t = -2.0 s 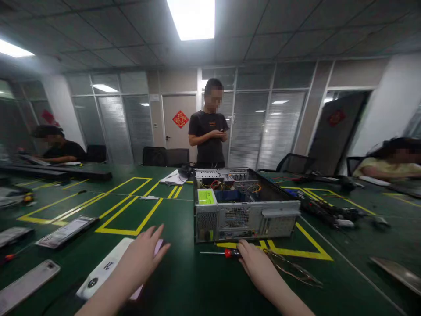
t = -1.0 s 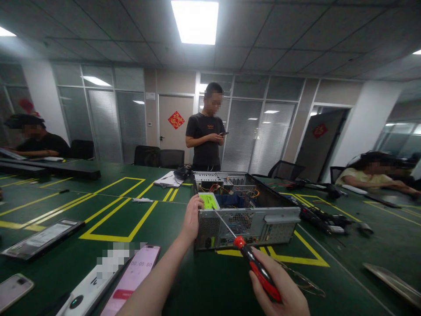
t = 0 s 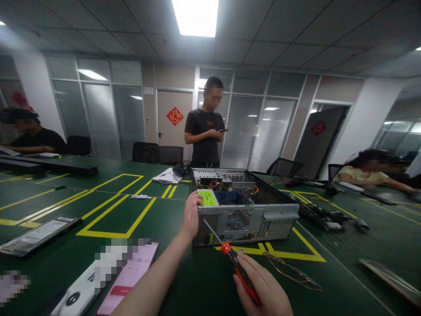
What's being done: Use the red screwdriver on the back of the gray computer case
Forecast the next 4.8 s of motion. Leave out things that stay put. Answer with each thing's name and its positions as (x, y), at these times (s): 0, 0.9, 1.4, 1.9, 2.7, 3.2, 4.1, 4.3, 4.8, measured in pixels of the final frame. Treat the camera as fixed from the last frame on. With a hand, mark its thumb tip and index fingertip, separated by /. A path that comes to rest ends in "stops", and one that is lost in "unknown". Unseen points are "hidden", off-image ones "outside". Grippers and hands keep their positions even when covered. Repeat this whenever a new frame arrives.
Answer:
red and black screwdriver: (228, 250) (228, 250) (224, 251) stops
right hand: (240, 278)/(234, 256) (240, 277)/(234, 255) (231, 283)/(228, 260) (232, 289)/(223, 272) (233, 289)/(224, 268) (235, 284)/(229, 262) (237, 284)/(229, 261) (238, 284)/(230, 263) (245, 289)/(224, 266)

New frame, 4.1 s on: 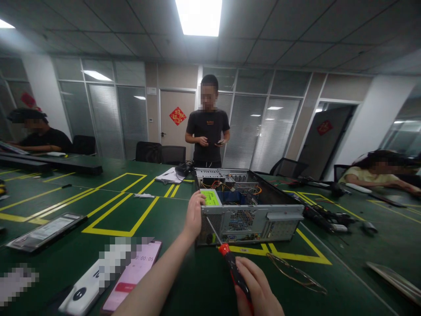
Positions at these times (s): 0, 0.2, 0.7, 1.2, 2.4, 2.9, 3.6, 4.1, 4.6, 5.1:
red and black screwdriver: (226, 251) (225, 250) (224, 253) (225, 253) (222, 256) (222, 255) (222, 256) (220, 255) (221, 256) (214, 257)
right hand: (239, 284)/(232, 261) (240, 284)/(232, 263) (248, 290)/(227, 266) (234, 262)/(230, 296) (232, 274)/(225, 283) (236, 270)/(223, 285) (234, 275)/(224, 281) (241, 278)/(219, 272) (237, 283)/(221, 284) (236, 299)/(206, 268)

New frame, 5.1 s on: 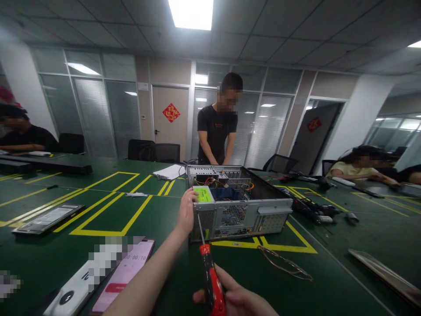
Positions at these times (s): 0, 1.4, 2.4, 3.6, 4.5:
red and black screwdriver: (206, 252) (219, 243) (216, 246) stops
right hand: (227, 291)/(199, 263) (237, 275)/(226, 259) (230, 280)/(224, 265) (227, 276)/(218, 257) (224, 275)/(222, 255)

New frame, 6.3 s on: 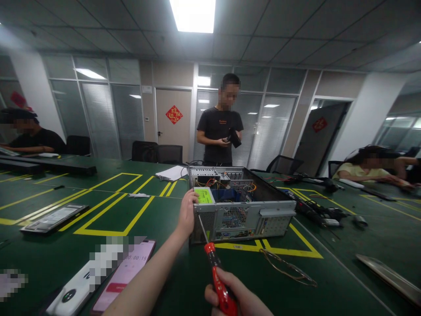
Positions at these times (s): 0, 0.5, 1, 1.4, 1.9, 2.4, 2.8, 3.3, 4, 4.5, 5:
right hand: (209, 265)/(207, 295) (217, 255)/(217, 276) (221, 251)/(215, 267) (216, 290)/(198, 268) (215, 267)/(204, 277) (218, 286)/(204, 269) (218, 274)/(204, 277) (218, 259)/(202, 264) (217, 257)/(206, 266) (216, 255)/(205, 268) (215, 256)/(217, 281)

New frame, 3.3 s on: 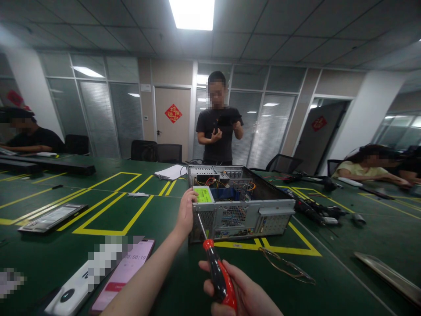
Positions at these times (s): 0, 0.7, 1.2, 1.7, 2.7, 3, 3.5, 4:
right hand: (217, 257)/(201, 263) (216, 255)/(205, 265) (215, 254)/(204, 266) (214, 255)/(216, 279) (220, 251)/(207, 264) (219, 252)/(217, 270) (220, 252)/(216, 276) (222, 251)/(211, 264)

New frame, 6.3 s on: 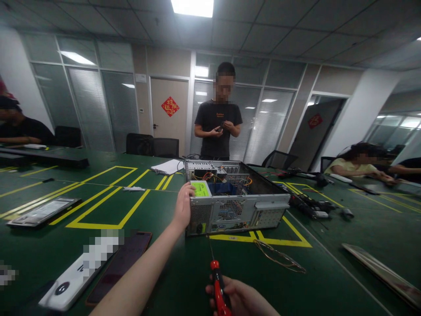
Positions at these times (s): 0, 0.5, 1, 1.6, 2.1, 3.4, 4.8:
red and black screwdriver: (215, 266) (215, 264) (213, 264) (220, 263) (220, 264) (225, 254) (219, 262)
right hand: (221, 287)/(211, 277) (216, 273)/(210, 279) (222, 297)/(209, 276) (221, 289)/(220, 283) (232, 291)/(221, 276) (232, 273)/(222, 252) (226, 296)/(210, 272)

